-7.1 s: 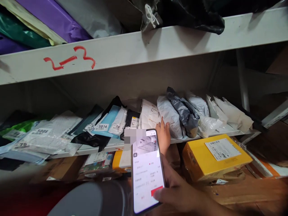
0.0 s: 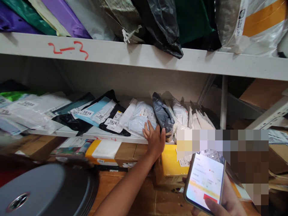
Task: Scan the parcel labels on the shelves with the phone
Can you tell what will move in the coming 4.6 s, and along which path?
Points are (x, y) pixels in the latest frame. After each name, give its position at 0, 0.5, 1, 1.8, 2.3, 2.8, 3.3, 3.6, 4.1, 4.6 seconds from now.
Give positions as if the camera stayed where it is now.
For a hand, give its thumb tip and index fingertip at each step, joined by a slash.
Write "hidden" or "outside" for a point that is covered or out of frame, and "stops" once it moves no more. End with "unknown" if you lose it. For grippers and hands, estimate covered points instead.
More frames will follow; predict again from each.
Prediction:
smartphone: hidden hidden (206, 179) (168, 132) (167, 125) stops
dark gray plastic parcel: (162, 114) (163, 114) (155, 115) (153, 109) (151, 110) (150, 110) (151, 108) (150, 108) (148, 111) (147, 111)
left hand: (162, 129)/(160, 129) (161, 129)/(159, 126) (161, 127)/(161, 127) (158, 126)/(157, 121) (159, 127)/(158, 124) (160, 128)/(160, 123) (158, 116)/(157, 112) (152, 115)/(151, 112) (145, 115)/(146, 112) (145, 115)/(146, 112)

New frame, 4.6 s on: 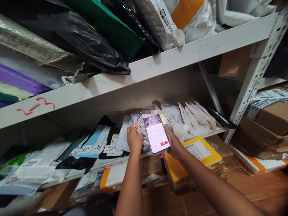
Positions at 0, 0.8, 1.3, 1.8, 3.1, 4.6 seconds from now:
smartphone: (156, 132) (156, 130) (156, 130) (161, 138) (233, 167) (232, 169)
dark gray plastic parcel: (139, 124) (139, 124) (139, 124) (141, 126) (150, 130) (150, 131)
right hand: (163, 126)/(153, 127) (164, 123)/(152, 124) (163, 123)/(152, 123) (165, 143)/(161, 131) (241, 187)/(236, 148) (240, 190)/(234, 150)

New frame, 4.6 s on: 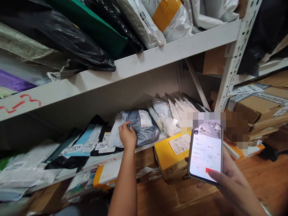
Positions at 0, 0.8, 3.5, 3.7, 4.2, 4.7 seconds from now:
smartphone: (206, 151) (211, 152) (167, 138) (170, 139) (204, 144) (210, 146)
small white plastic parcel: (171, 127) (171, 127) (171, 127) (171, 127) (171, 127) (163, 124)
left hand: (131, 126)/(130, 122) (161, 118)/(153, 112) (157, 130)/(156, 129) (157, 129)/(156, 129) (169, 126)/(159, 124) (161, 127)/(158, 124)
right hand: (209, 165)/(211, 137) (220, 169)/(211, 138) (171, 153)/(167, 131) (173, 155)/(170, 133) (211, 158)/(206, 133) (218, 161)/(211, 135)

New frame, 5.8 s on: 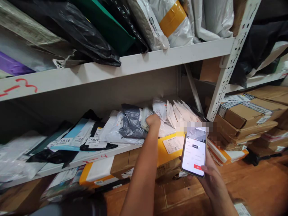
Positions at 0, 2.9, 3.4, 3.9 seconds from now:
smartphone: (194, 151) (148, 126) (149, 127) (168, 133)
light gray plastic parcel: (160, 109) (128, 115) (128, 115) hidden
white padded mailer: (171, 114) hidden hidden (147, 112)
right hand: (200, 166)/(198, 140) (156, 121)/(149, 121) (156, 121)/(149, 121) (177, 130)/(167, 127)

